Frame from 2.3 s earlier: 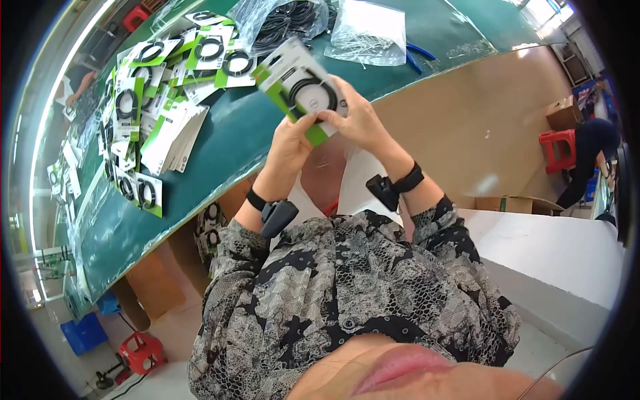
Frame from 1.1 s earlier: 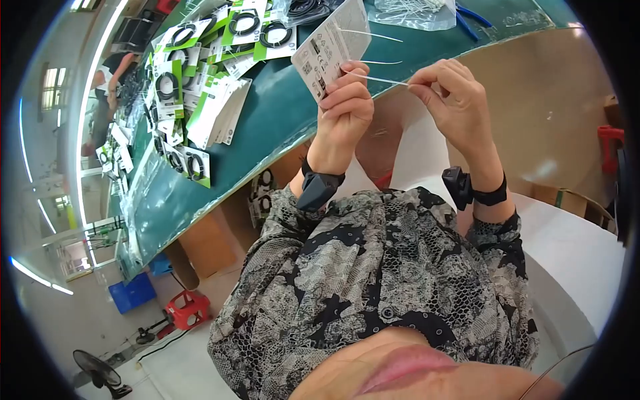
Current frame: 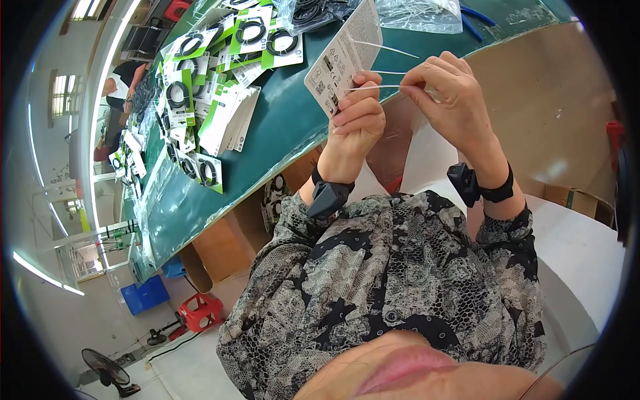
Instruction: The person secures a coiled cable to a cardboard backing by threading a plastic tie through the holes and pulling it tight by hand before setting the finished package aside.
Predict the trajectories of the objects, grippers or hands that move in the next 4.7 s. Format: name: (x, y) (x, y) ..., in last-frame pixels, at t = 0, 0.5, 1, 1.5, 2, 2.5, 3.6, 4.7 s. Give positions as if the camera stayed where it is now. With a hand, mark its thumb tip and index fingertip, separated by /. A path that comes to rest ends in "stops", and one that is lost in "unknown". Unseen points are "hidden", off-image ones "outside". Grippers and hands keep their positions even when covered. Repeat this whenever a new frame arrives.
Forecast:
green and white card with coiled black cable attached: (343, 58) (350, 60) (366, 55) (354, 54) (338, 51) (345, 52) (438, 150) (339, 52)
white plastic zip tie: hidden (378, 89) (385, 101) (392, 114) (378, 84) hidden hidden (373, 85)
left hand: (352, 74)/(355, 80) (352, 75)/(359, 80) (351, 65)/(372, 59) (357, 73)/(365, 61) (368, 85)/(359, 63) (369, 95)/(362, 68) (384, 129)/(395, 121) (357, 94)/(351, 76)

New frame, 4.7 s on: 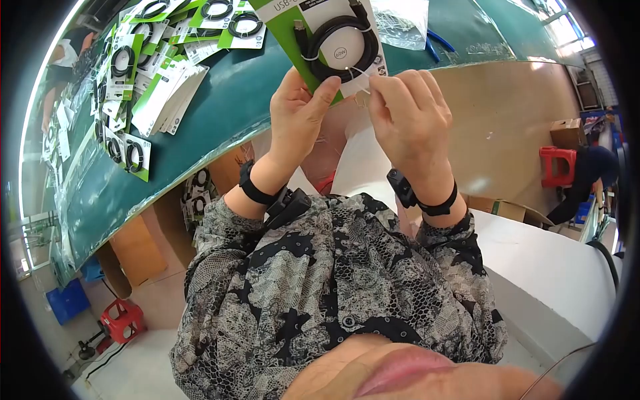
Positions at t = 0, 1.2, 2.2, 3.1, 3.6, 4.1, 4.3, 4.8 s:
green and white card with coiled black cable attached: (328, 38) (341, 37) (414, 124) (309, 46) stops
white plastic zip tie: (358, 74) (349, 77) hidden (344, 76) (341, 79) (339, 80) stops
left hand: (334, 81)/(330, 63) (338, 89)/(329, 74) (345, 115)/(363, 97) (318, 85)/(317, 62) (314, 87)/(310, 62) (318, 91)/(312, 68) stops
right hand: (381, 83)/(380, 78) (369, 85)/(369, 81) (415, 112)/(386, 95) (368, 78)/(361, 65) (364, 93)/(363, 90) unknown

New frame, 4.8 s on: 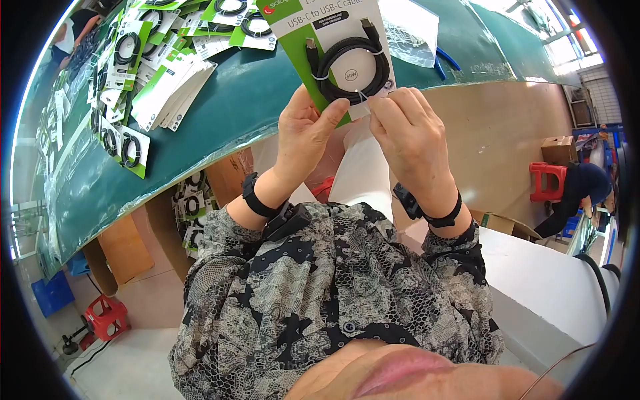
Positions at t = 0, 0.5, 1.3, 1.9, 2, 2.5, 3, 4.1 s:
green and white card with coiled black cable attached: (335, 56) (378, 67) (345, 79) (352, 83) (352, 82) (333, 77) (258, 40) (196, 25)
white plastic zip tie: (363, 97) (365, 108) (362, 133) (366, 125) (366, 121) (352, 119) hidden hidden
left hand: (343, 102)/(337, 79) (354, 119)/(348, 102) (342, 127)/(343, 96) (352, 127)/(353, 102) (353, 121)/(355, 101) (335, 114)/(338, 97) (254, 58)/(256, 50) outside
right hand: (378, 111)/(380, 109) (381, 116)/(381, 112) (375, 117)/(378, 100) (375, 107)/(385, 87) (369, 120)/(377, 99) (342, 122)/(347, 108) (347, 63)/(346, 61) (352, 67)/(353, 65)

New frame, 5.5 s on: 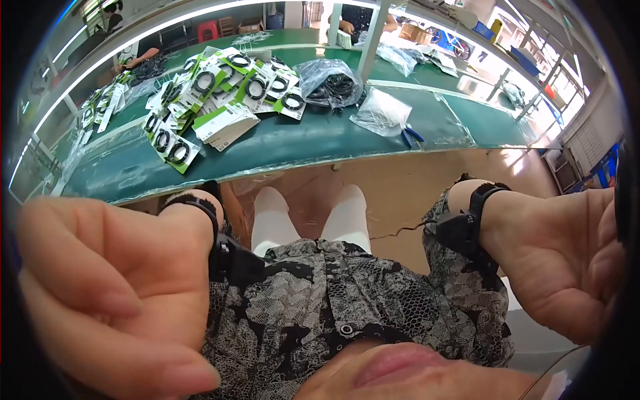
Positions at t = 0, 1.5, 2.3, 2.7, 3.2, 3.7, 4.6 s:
coiled black USB cable: hidden hidden hidden (187, 67) (282, 110) (307, 114) (334, 121)
green and white backing card: hidden hidden hidden hidden hidden (222, 111) (262, 121)

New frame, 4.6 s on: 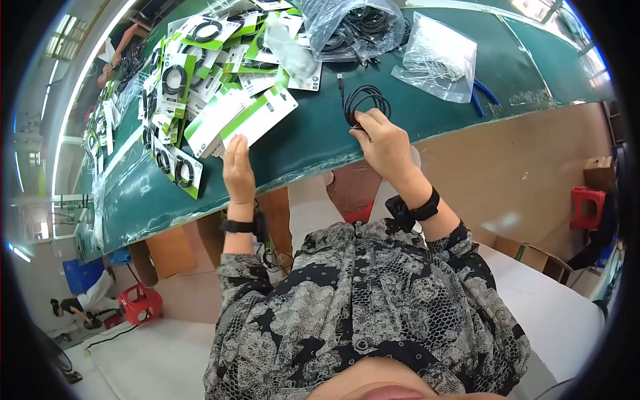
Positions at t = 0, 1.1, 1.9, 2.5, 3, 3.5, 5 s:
coiled black USB cable: (366, 107) (354, 140) (358, 130) (348, 137) (337, 163) (331, 186) (337, 191)
green and white backing card: (259, 117) (263, 137) stops
left hand: (240, 150)/(241, 138) (328, 127)/(334, 141) (340, 154)/(342, 164) (317, 154)/(334, 136) (320, 168)/(328, 173) (323, 166)/(332, 179) (327, 180)/(338, 174)
right hand: (357, 132)/(358, 117) (359, 169)/(351, 155) (375, 148)/(367, 147) (377, 144)/(368, 157) (370, 161)/(366, 180) (364, 169)/(363, 192) (360, 188)/(360, 205)

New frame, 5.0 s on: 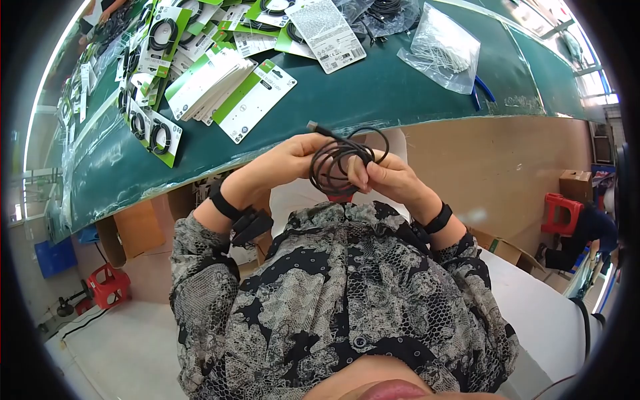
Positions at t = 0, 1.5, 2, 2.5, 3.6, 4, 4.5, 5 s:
coiled black USB cable: (345, 162) (352, 147) (351, 130) (350, 117) (349, 115) (330, 110) (329, 113) (315, 125)
green and white backing card: (255, 100) (255, 100) (255, 100) (255, 100) (257, 95) (307, 135) (317, 131) (316, 132)
left hand: (336, 149)/(344, 145) (351, 142)/(354, 141) (346, 130)/(346, 120) (339, 126)/(335, 106) (272, 120)/(257, 100) (320, 177)/(314, 159) (311, 149)/(317, 147) (318, 154)/(325, 147)
right hand: (374, 160)/(369, 178) (358, 128)/(365, 129) (373, 142)/(374, 132) (349, 144)/(351, 129) (356, 129)/(357, 129) (334, 119)/(337, 115) (364, 120)/(363, 95) (336, 150)/(324, 137)

